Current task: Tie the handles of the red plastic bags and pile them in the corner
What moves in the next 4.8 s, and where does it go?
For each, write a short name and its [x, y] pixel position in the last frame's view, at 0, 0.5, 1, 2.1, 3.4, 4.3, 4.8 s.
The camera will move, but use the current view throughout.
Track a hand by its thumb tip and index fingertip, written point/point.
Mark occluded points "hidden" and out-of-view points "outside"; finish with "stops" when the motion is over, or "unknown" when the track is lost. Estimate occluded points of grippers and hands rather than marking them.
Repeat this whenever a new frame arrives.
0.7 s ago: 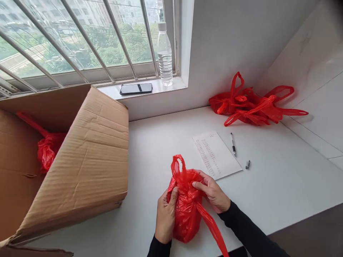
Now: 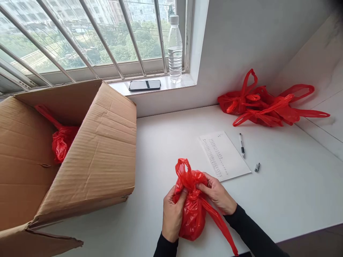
small knotted red plastic bag: [192, 206] [192, 206] [194, 203] [192, 204] [193, 199] [195, 197] [196, 203]
left hand: [188, 189]/[187, 181] [187, 188]/[187, 181] [187, 187]/[186, 180] [190, 198]/[186, 179] [189, 201]/[185, 181] [188, 197]/[184, 180] [191, 195]/[189, 181]
right hand: [197, 183]/[193, 179] [198, 183]/[195, 170] [199, 178]/[198, 181] [197, 183]/[194, 178] [200, 184]/[195, 176] [197, 186]/[194, 176] [200, 185]/[197, 180]

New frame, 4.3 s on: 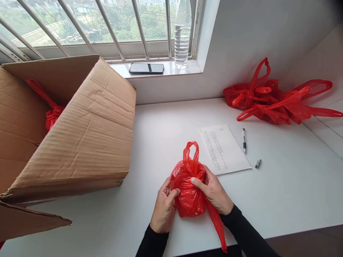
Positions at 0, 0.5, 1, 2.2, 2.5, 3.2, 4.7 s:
small knotted red plastic bag: [189, 188] [190, 194] [190, 193] [189, 180] [189, 180] [188, 183] [195, 200]
left hand: [182, 186]/[179, 170] [185, 184]/[185, 171] [184, 189]/[181, 172] [186, 190]/[171, 170] [176, 183]/[172, 172] [180, 183]/[190, 185] [186, 195]/[191, 184]
right hand: [193, 176]/[190, 166] [195, 175]/[193, 171] [196, 176]/[195, 163] [196, 186]/[199, 161] [197, 180]/[197, 164] [193, 189]/[196, 164] [201, 178]/[194, 171]

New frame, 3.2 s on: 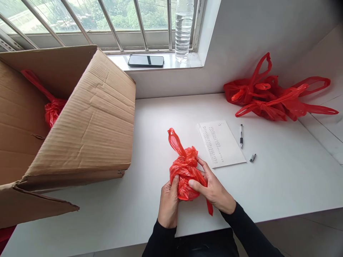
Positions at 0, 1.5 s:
small knotted red plastic bag: [186, 174] [193, 189]
left hand: [179, 174]/[188, 176] [184, 184]/[189, 175]
right hand: [191, 180]/[194, 157] [199, 169]/[192, 163]

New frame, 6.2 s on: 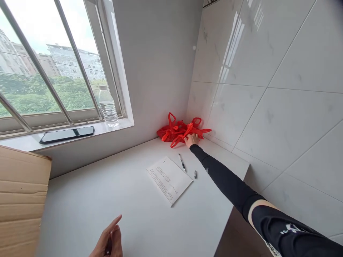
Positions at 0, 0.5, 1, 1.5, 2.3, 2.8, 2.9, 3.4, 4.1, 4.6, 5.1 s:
fuller knotted red plastic bag: [186, 136] [174, 152] [135, 198] [136, 209] [143, 211] [146, 218] [144, 220] [143, 220] [136, 229] [140, 233] [140, 236]
right hand: [185, 134]/[188, 133] [177, 136]/[175, 140] [151, 183]/[149, 185] [144, 199]/[142, 197] [148, 209]/[145, 209] [146, 210]/[145, 208] [145, 211]/[142, 211] [141, 222]/[137, 208] [145, 205]/[137, 205] [145, 203]/[143, 201] [147, 201]/[148, 197]

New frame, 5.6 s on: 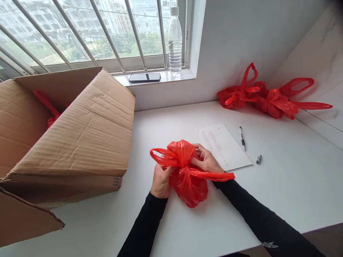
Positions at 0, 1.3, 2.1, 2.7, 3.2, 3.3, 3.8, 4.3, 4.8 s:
fuller knotted red plastic bag: [186, 173] [180, 162] [177, 158] [177, 155] [180, 155] [178, 153] [179, 154] [178, 154] [176, 151]
left hand: [179, 161]/[177, 156] [173, 160]/[175, 155] [176, 160]/[172, 153] [180, 162]/[174, 149] [184, 169]/[174, 147] [183, 167]/[172, 147] [183, 165]/[174, 148] [181, 162]/[173, 146] [181, 162]/[171, 145]

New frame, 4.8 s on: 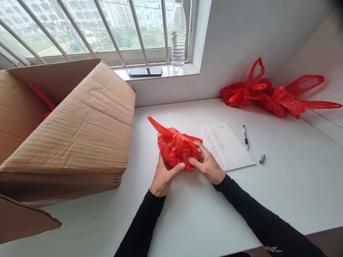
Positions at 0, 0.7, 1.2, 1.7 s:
left hand: [183, 160]/[172, 143] [182, 161]/[172, 144] [164, 153]/[164, 147] [177, 151]/[175, 145]
right hand: [187, 159]/[186, 145] [196, 146]/[191, 142] [186, 157]/[184, 151] [199, 142]/[195, 139]

